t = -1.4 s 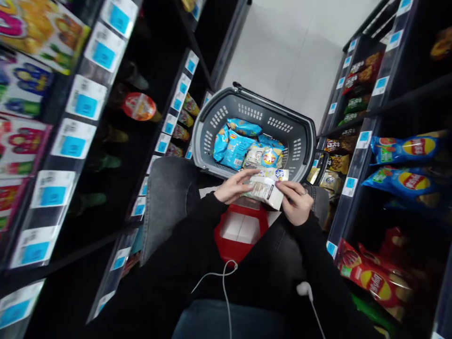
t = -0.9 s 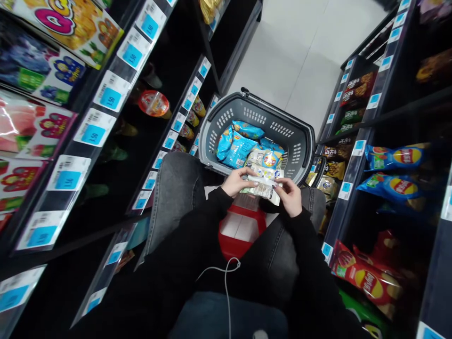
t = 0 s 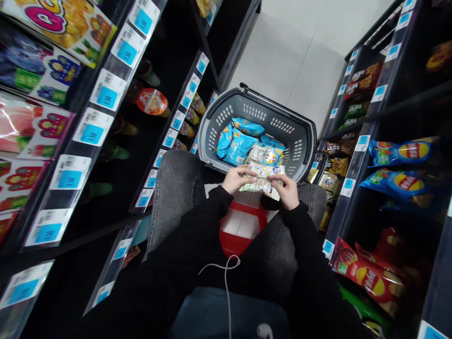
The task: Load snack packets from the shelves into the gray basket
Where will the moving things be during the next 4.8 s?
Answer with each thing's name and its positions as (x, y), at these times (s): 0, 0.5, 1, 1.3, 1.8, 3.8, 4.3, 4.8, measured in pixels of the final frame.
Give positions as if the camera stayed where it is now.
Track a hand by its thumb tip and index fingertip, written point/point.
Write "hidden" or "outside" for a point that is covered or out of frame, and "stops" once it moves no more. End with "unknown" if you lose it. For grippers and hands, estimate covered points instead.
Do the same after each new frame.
pale yellow and white snack packet: (262, 182) (261, 179) (263, 178) (263, 181) (262, 174) (280, 165) (286, 161) (286, 161)
pale yellow and white snack packet: hidden hidden hidden hidden hidden hidden (332, 176) (318, 171)
left hand: (257, 181)/(255, 174) (256, 175)/(248, 174) (250, 180)/(254, 170) (253, 188)/(256, 177) (248, 177)/(247, 166) (248, 186)/(248, 181) stops
right hand: (271, 181)/(270, 178) (270, 180)/(273, 180) (276, 177)/(276, 175) (277, 175)/(278, 174) (276, 177)/(277, 174) (283, 159)/(286, 160) unknown

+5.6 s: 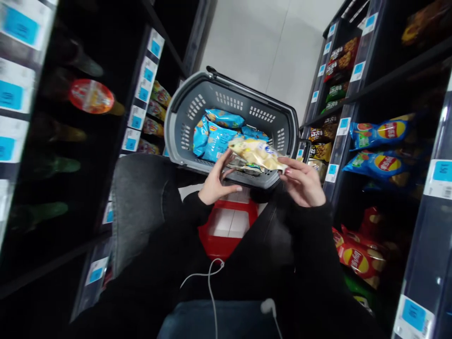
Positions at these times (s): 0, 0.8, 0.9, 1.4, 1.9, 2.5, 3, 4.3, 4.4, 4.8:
pale yellow and white snack packet: (256, 154) (239, 168) (239, 167) (235, 172) (232, 173) (234, 173) (233, 172) (232, 168) (233, 169) (236, 169)
left hand: (241, 186)/(230, 150) (230, 174)/(221, 152) (229, 173)/(225, 155) (231, 176)/(225, 166) (227, 173)/(221, 169) (226, 174)/(224, 171) (227, 175)/(225, 170) (225, 171)/(217, 162) (223, 170)/(217, 157) (221, 171)/(214, 169)
right hand: (287, 169)/(285, 160) (259, 162)/(259, 155) (255, 166)/(262, 149) (252, 166)/(255, 166) (246, 173)/(247, 171) (248, 171)/(247, 170) (246, 173)/(244, 172) (246, 171)/(255, 161) (247, 171)/(258, 157) (257, 168)/(259, 167)

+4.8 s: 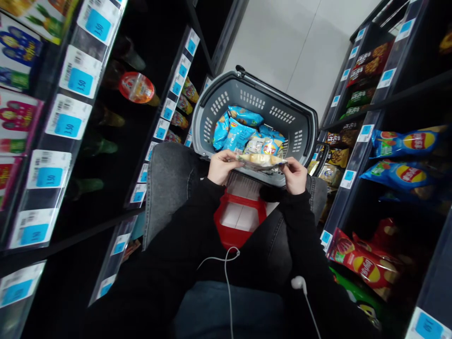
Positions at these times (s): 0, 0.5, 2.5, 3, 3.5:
pale yellow and white snack packet: (260, 163) (262, 165) (279, 158) stops
left hand: (245, 164)/(238, 161) (241, 159)/(241, 153) (253, 168)/(252, 166) (253, 170)/(250, 168) (252, 174)/(250, 172)
right hand: (279, 164)/(280, 163) (277, 164)/(280, 167) (274, 156)/(279, 160) (327, 181)/(327, 185) unknown

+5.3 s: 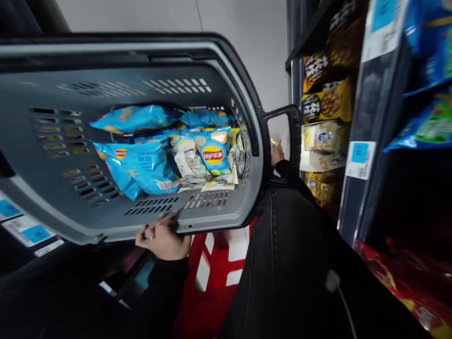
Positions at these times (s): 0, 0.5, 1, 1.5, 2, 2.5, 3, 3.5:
pale yellow and white snack packet: hidden hidden (314, 121) (187, 327) (154, 330) (152, 290) (171, 293) (168, 288)

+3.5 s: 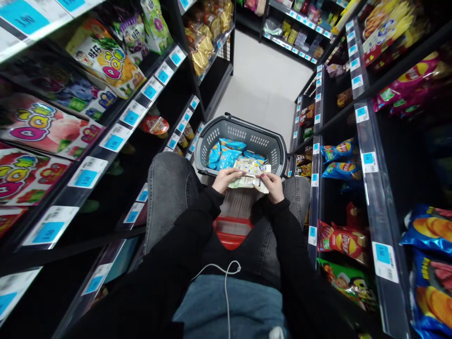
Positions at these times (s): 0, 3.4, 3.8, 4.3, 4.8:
pale yellow and white snack packet: (251, 175) (259, 168) (259, 168) (259, 168) hidden
pale yellow and white snack packet: hidden (301, 182) (304, 179) (261, 172) (251, 174)
left hand: (244, 175)/(243, 174) (236, 197)/(234, 198) (243, 193)/(242, 193) (258, 186)/(260, 171) (249, 171)/(242, 161)
right hand: (262, 176)/(257, 177) (300, 184)/(299, 184) (305, 189)/(302, 188) (267, 169)/(265, 169) (262, 171)/(264, 163)

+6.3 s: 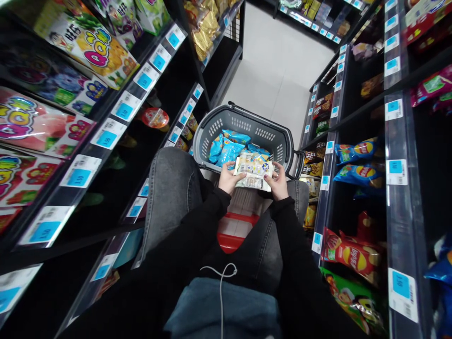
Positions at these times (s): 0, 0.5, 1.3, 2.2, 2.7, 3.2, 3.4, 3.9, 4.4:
pale yellow and white snack packet: (254, 172) (253, 172) (266, 168) (263, 167) (263, 167) (263, 167) (263, 167) (263, 167) hidden
pale yellow and white snack packet: hidden hidden hidden (308, 179) (308, 179) (309, 180) (310, 178) (284, 180) (259, 187)
left hand: (247, 173)/(239, 164) (243, 168)/(242, 169) (246, 192)/(246, 188) (243, 198)/(241, 193) (239, 202)/(237, 199) (239, 204)/(237, 201) (242, 202)/(240, 199) (249, 169)/(257, 173) (253, 187)/(253, 172)
right hand: (264, 176)/(270, 165) (260, 175)/(261, 171) (275, 168)/(276, 166) unknown

